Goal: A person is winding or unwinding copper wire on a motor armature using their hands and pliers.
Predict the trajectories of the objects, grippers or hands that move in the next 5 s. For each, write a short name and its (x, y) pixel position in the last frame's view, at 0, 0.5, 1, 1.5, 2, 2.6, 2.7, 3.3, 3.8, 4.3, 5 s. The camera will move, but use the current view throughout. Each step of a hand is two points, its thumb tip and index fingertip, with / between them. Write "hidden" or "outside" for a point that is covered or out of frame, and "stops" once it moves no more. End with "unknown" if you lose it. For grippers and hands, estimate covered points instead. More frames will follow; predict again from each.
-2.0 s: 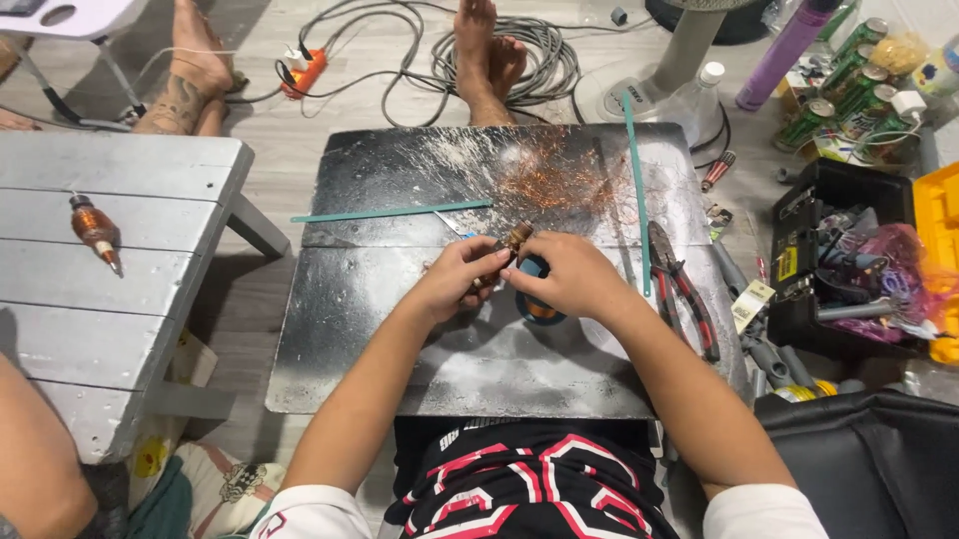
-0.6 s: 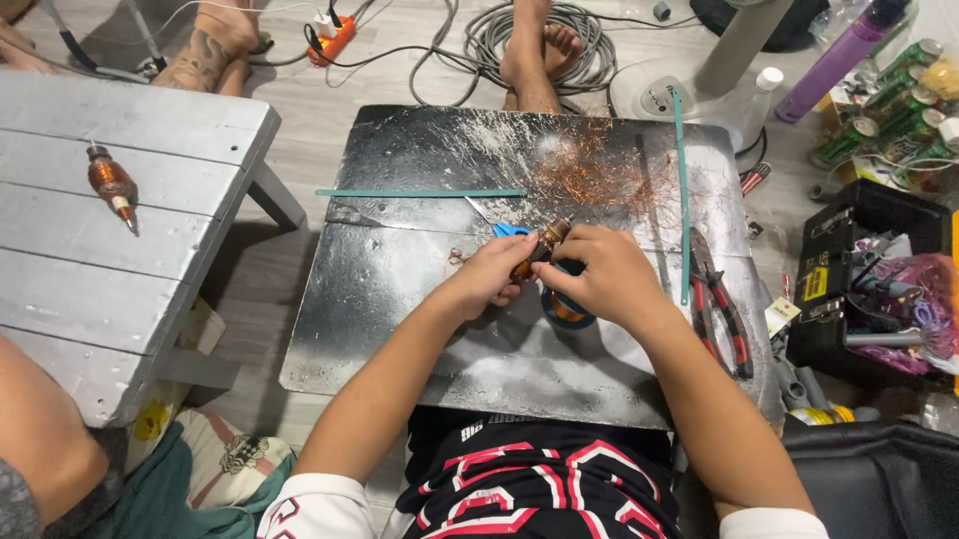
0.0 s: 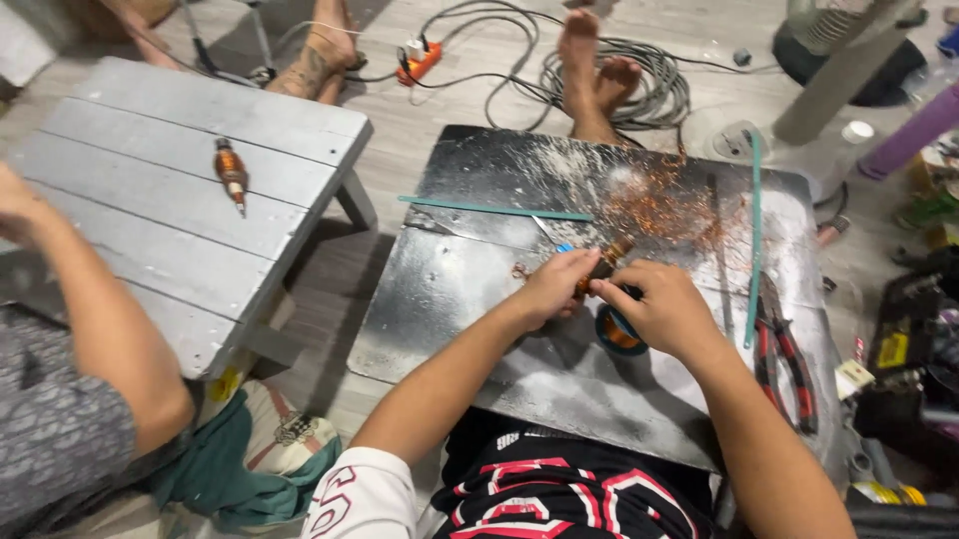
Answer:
copper-wound motor armature: (602, 268) (594, 269) (591, 265) (586, 266) (590, 263) (575, 273) (574, 270) (581, 266) (582, 262) (588, 267) (592, 266)
left hand: (596, 249)/(608, 261) (588, 248)/(598, 266) (583, 246)/(594, 259) (583, 244)/(591, 261) (592, 236)/(588, 262) (572, 248)/(578, 282) (569, 247)/(580, 282) (581, 253)/(596, 261) (579, 246)/(593, 245) (594, 261)/(598, 269) (596, 282)/(599, 273)
right hand: (599, 281)/(609, 298) (595, 285)/(610, 299) (593, 283)/(608, 294) (591, 282)/(603, 291) (602, 277)/(614, 286) (585, 296)/(593, 296) (586, 296)/(593, 297) (592, 288)/(604, 294) (593, 287)/(603, 288) (602, 294)/(601, 288) (604, 294)/(603, 290)

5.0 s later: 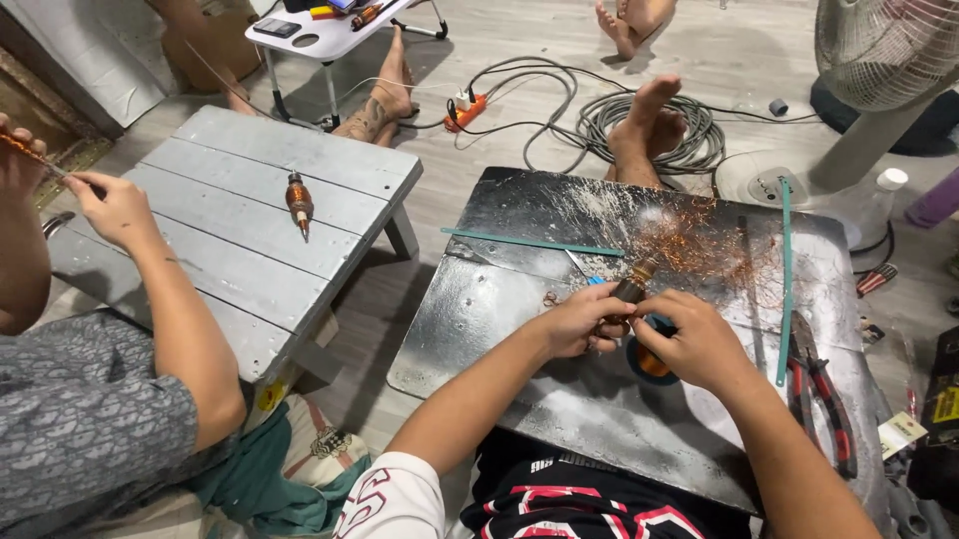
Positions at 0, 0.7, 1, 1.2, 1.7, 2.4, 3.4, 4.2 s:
left hand: (629, 311)/(632, 302) (626, 299)/(636, 285) (621, 295)/(637, 287) (619, 299)/(633, 289) (614, 298)/(632, 286) (612, 277)/(623, 274) (618, 280)/(639, 278) (619, 293)/(611, 287)

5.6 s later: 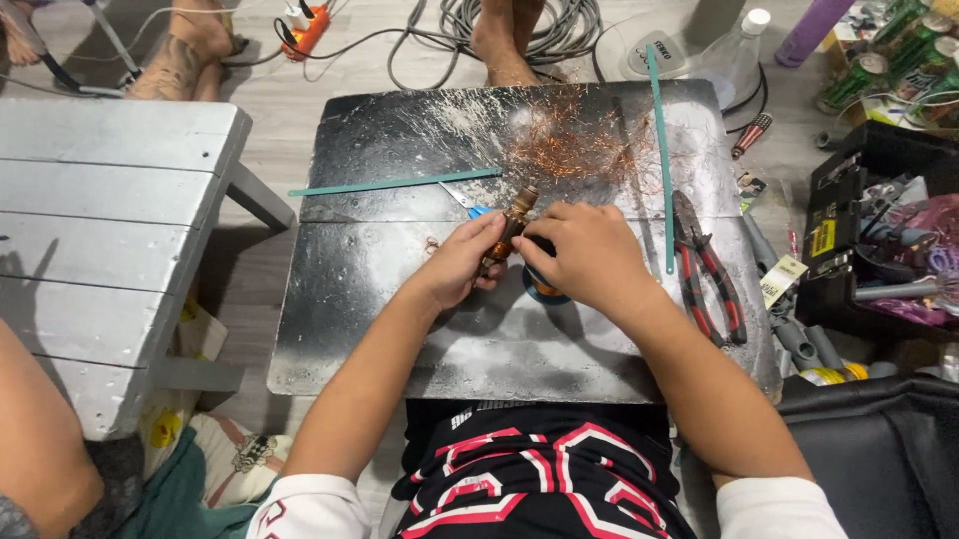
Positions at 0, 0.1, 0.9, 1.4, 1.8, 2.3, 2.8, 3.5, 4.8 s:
left hand: (500, 218)/(515, 212) (498, 215)/(515, 212) (483, 209)/(502, 223) (492, 209)/(506, 221) (494, 209)/(511, 224) (495, 209)/(512, 219) (495, 205)/(515, 222) (493, 208)/(510, 232) (505, 210)/(513, 221)
right hand: (520, 241)/(529, 238) (526, 237)/(539, 233) (506, 254)/(532, 258) (515, 257)/(543, 264) (517, 261)/(545, 265) (521, 259)/(544, 265) (518, 259)/(543, 265) (519, 251)/(549, 262) (512, 260)/(533, 266)

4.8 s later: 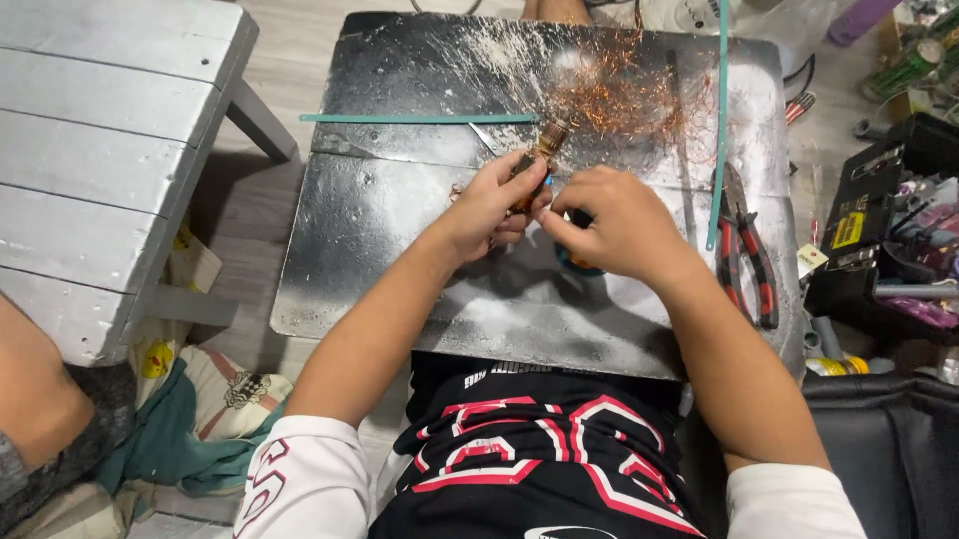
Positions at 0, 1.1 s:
copper-wound motor armature: (532, 168) (551, 175)
left hand: (542, 157)/(545, 171) (546, 140)/(557, 151)
right hand: (540, 214)/(561, 224) (565, 215)/(583, 226)

